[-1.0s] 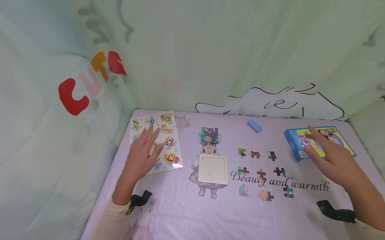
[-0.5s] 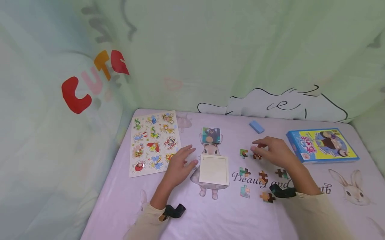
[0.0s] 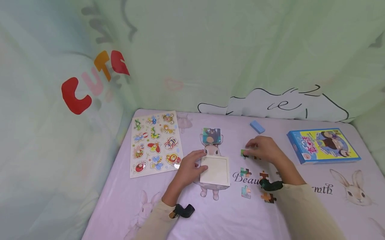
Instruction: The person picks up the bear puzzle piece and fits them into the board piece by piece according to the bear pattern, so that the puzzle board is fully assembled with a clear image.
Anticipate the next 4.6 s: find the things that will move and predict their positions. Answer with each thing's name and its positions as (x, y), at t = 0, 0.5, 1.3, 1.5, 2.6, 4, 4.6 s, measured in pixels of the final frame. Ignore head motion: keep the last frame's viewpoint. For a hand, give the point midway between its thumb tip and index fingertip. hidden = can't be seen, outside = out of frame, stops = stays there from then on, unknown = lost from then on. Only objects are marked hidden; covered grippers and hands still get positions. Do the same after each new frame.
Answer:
green corner puzzle piece: (244, 153) (244, 153) (243, 153) (240, 153) (214, 159) (207, 161) (208, 161)
right hand: (253, 150) (252, 152) (252, 153) (249, 152) (226, 157) (219, 159) (219, 158)

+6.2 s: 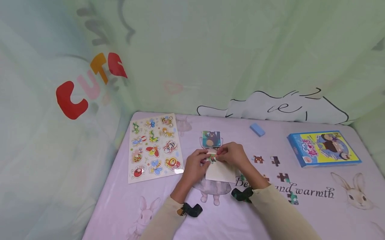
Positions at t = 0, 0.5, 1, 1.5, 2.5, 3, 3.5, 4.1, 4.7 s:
right hand: (225, 156) (225, 156) (225, 157) (225, 157) (237, 152) (261, 152) (266, 156) (266, 159) (267, 160)

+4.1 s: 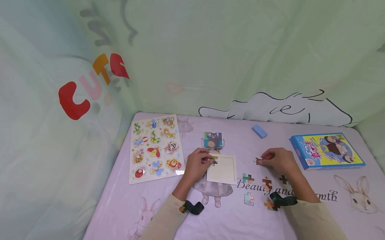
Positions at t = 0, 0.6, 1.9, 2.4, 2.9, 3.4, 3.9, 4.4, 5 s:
brown bear-face puzzle piece: (259, 161) (257, 161) (227, 160) (221, 160) stops
right hand: (268, 160) (269, 162) (237, 157) (233, 157) (232, 158) stops

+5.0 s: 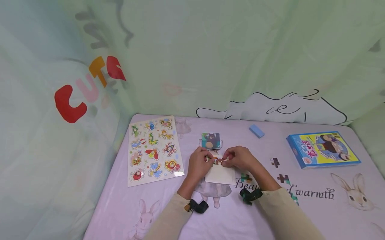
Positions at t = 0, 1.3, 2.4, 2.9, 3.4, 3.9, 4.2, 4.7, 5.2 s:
dark purple corner puzzle piece: (275, 162) hidden (276, 161) (278, 162) (271, 162) (253, 160) (241, 159) (230, 162) (228, 162)
right hand: (232, 161) (269, 155) (285, 162) (286, 163) (280, 160) (261, 159) (251, 157) (240, 159) (238, 159)

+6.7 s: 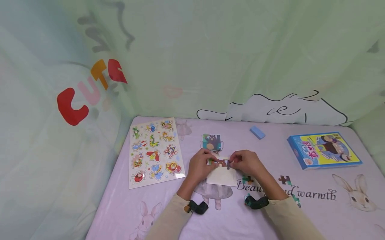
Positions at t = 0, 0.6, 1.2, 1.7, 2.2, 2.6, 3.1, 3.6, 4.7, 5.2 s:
left hand: (226, 162) (226, 162) (226, 162) (226, 161) (226, 161) (229, 162) (233, 162) (235, 161) (228, 160) (221, 159)

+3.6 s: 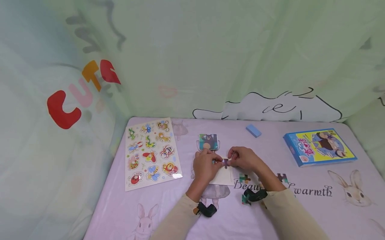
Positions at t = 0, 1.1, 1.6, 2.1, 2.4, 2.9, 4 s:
left hand: (232, 160) (225, 159) (218, 158) stops

